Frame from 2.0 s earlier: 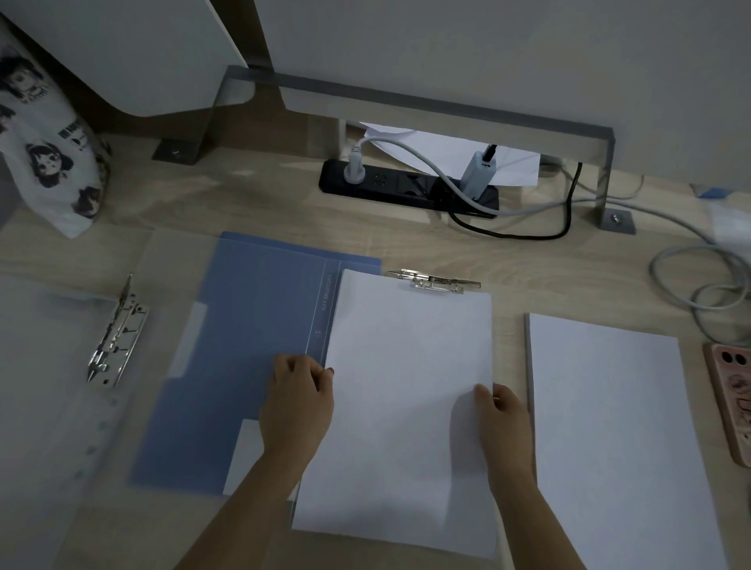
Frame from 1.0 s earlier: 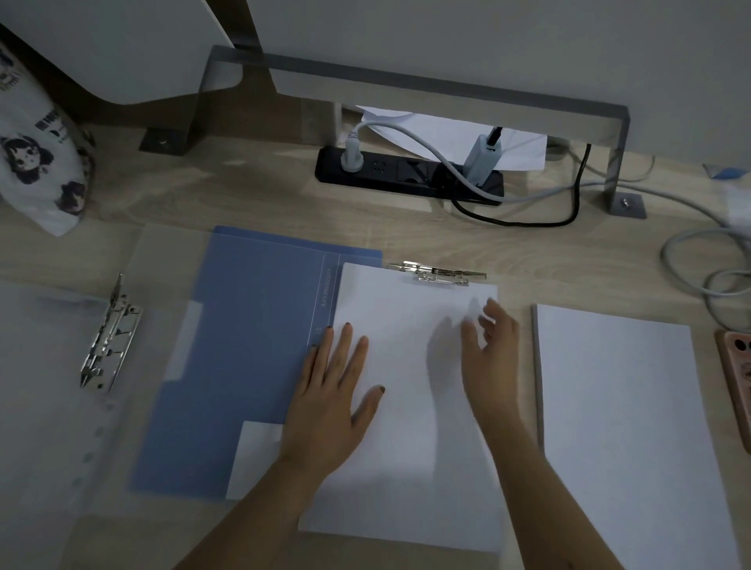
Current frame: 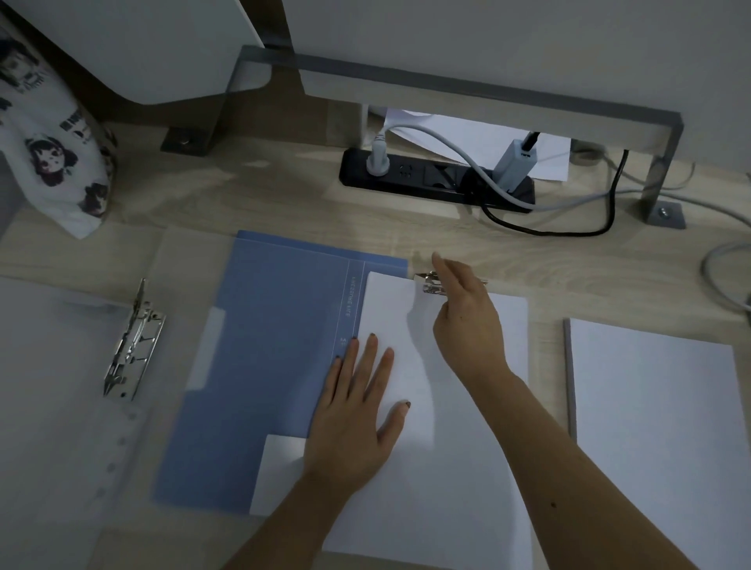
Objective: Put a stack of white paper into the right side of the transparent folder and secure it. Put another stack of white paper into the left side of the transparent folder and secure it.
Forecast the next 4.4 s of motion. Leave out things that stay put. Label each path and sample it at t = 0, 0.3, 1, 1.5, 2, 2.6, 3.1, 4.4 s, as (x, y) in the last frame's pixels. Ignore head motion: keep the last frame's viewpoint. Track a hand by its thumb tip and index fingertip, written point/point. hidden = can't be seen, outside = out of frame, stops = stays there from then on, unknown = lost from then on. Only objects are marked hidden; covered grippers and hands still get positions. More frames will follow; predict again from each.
stack of white paper: (667, 452) (667, 452) (667, 452) (669, 469) (667, 471) (631, 461) (621, 457) (522, 386)
left hand: (404, 398)/(384, 347) (403, 398)/(383, 347) (404, 396)/(388, 357) (589, 454)/(596, 455) (604, 443)/(619, 441) (676, 465)/(658, 430) (655, 463)/(634, 426) (464, 382)/(461, 352)
right hand: (455, 304)/(439, 256) (436, 311)/(422, 258) (574, 403)/(565, 354) (636, 467)/(622, 434) (641, 454)/(630, 426) (709, 477)/(670, 440) (677, 459)/(643, 435) (621, 427)/(604, 397)

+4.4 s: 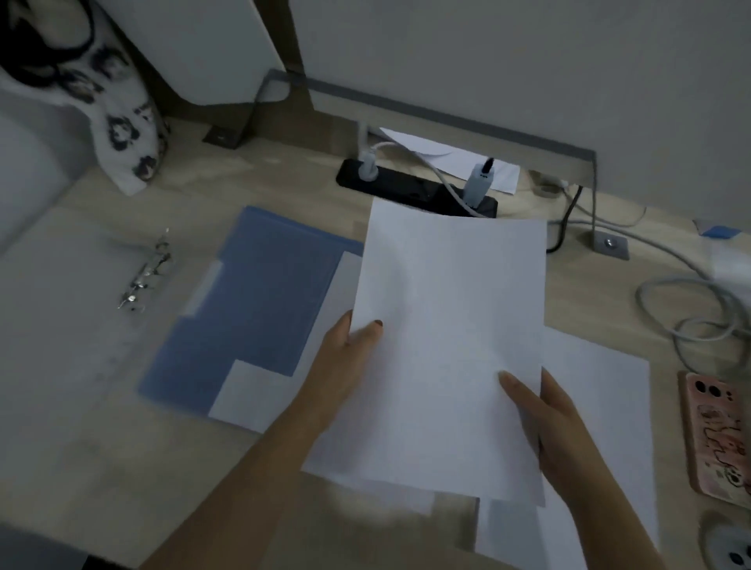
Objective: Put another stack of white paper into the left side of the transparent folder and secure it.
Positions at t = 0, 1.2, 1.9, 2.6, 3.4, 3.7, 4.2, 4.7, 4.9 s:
transparent folder with metal clips: (299, 347) (299, 347) (288, 334) (284, 336) (279, 336) (280, 336) (262, 335) (291, 324) (367, 358)
stack of white paper: (444, 350) (215, 310) (210, 317) (210, 319) (208, 321) (212, 321) (181, 316) (267, 325) (360, 360)
left hand: (382, 321)/(386, 301) (79, 310)/(103, 299) (111, 253)/(127, 241) (120, 264)/(124, 268) (112, 270)/(131, 300) (121, 296)/(126, 307) (96, 293)/(110, 304) (253, 288)/(285, 289) (317, 333)/(315, 306)
right hand: (502, 375)/(495, 354) (246, 332)/(251, 320) (243, 336)/(251, 323) (245, 339)/(250, 326) (242, 339)/(252, 324) (242, 339)/(257, 324) (256, 355)/(279, 321) (348, 285)/(304, 291) (432, 328)/(411, 318)

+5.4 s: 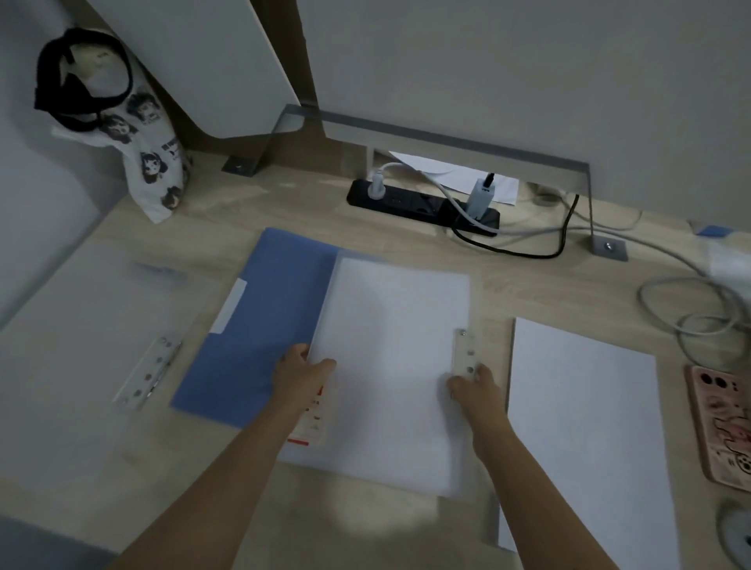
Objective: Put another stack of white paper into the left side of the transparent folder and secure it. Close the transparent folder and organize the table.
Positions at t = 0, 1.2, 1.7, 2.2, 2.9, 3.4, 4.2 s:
transparent folder with metal clips: (390, 370) (274, 329) (205, 321) stops
transparent folder with metal clips: (76, 370) (100, 378) (102, 358) (143, 213) (463, 408) (390, 388) (264, 352)
stack of white paper: (387, 370) (274, 329) (205, 321) stops
left hand: (337, 359)/(315, 351) (106, 311)/(30, 299) (42, 256)/(25, 279) outside/(6, 115) (369, 351)/(358, 330) (299, 340)/(284, 311) (217, 296)/(303, 261)
right hand: (447, 382)/(465, 370) (204, 330)/(236, 291) (214, 335)/(242, 292) (236, 273)/(236, 265) (535, 387)/(533, 377) (448, 384)/(479, 360) (265, 304)/(269, 261)

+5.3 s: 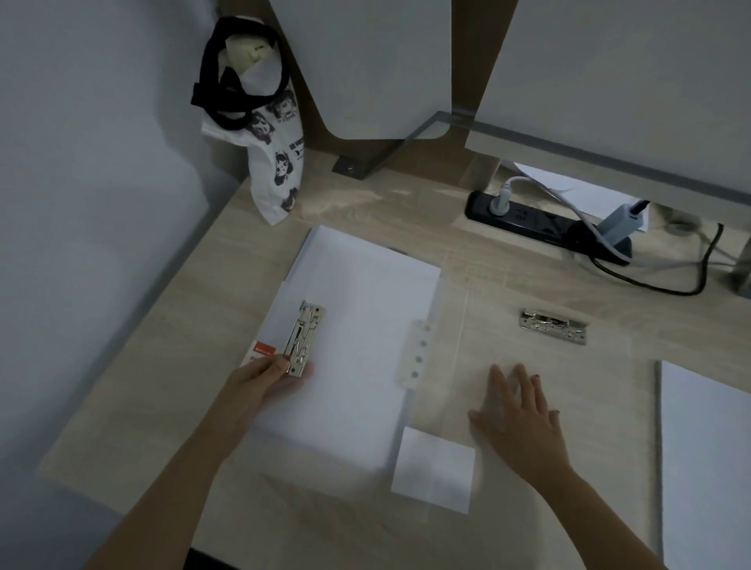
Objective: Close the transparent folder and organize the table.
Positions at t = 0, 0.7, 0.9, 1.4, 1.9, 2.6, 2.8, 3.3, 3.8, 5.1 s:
stack of white paper: (710, 476) (710, 476) (710, 476) (710, 476) (710, 476) (710, 476) (710, 476) (710, 476) (730, 511) (660, 489)
left hand: (286, 364)/(303, 361) (323, 254)/(312, 297) (318, 266)/(311, 298) (469, 323)/(465, 291) (492, 354)/(475, 324) (490, 354)/(473, 325) (492, 355)/(472, 328) (687, 468)/(673, 435) (705, 467)/(703, 469) (695, 481)/(681, 444)
right hand: (470, 407)/(497, 360) (470, 413)/(493, 367) (476, 414)/(492, 372) (528, 348)/(538, 323) (534, 321)/(533, 303) (606, 318)/(615, 316) (635, 361)/(636, 346) (723, 503)/(714, 472) (718, 476)/(717, 473) (749, 492)/(719, 487)

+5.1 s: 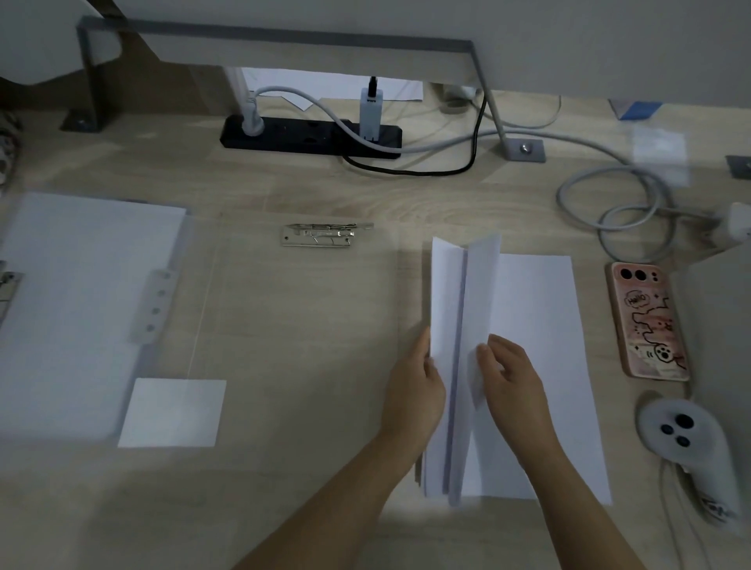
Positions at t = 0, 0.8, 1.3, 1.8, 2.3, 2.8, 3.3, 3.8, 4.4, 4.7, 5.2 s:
stack of white paper: (464, 370) (428, 354) (301, 365) (303, 352) (310, 348) (298, 347) (297, 347) (285, 342) stops
left hand: (432, 353)/(432, 322) (349, 327)/(352, 298) (217, 336)/(206, 360) (220, 322)/(205, 347) (228, 313)/(221, 328) (218, 314)/(212, 326) (220, 314)/(213, 325) (229, 329)/(256, 293) (268, 339)/(262, 295) stops
right hand: (482, 348)/(470, 352) (501, 323)/(488, 319) (364, 326)/(357, 329) (367, 324)/(359, 321) (381, 308)/(374, 315) (374, 308)/(366, 313) (377, 310)/(375, 314) (368, 313)/(379, 285) (345, 223)/(354, 193) (327, 240)/(305, 199) (304, 242)/(288, 202)

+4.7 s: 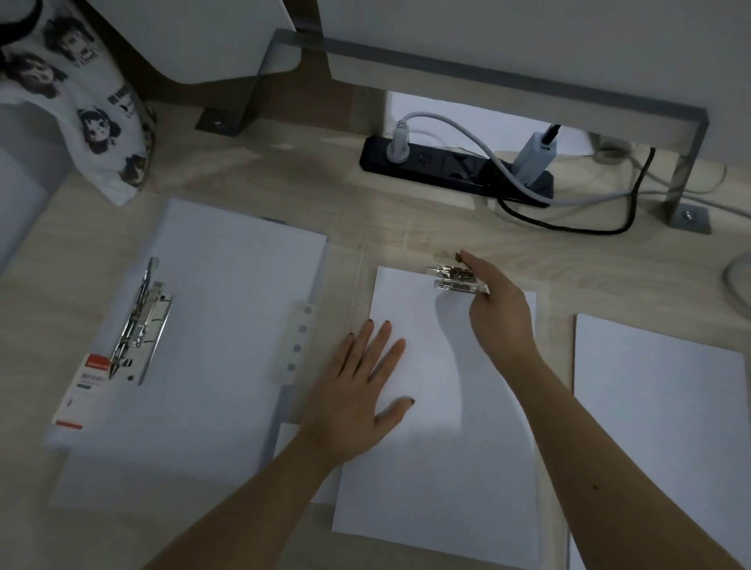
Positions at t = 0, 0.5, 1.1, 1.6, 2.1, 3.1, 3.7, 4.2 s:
stack of white paper: (665, 452) (665, 452) (665, 452) (665, 452) (651, 466) (645, 400) (302, 367) (259, 348)
left hand: (408, 394)/(398, 340) (409, 393)/(397, 336) (406, 389)/(394, 340) (599, 454)/(552, 415) (623, 469)/(580, 395) (560, 361)/(554, 333) (213, 327)/(219, 310) (103, 304)/(124, 291)
right hand: (488, 299)/(466, 250) (456, 294)/(442, 247) (486, 334)/(475, 277) (748, 474)/outside (746, 451)/(728, 459) outside (359, 384)/(356, 361) (289, 373)/(290, 360)

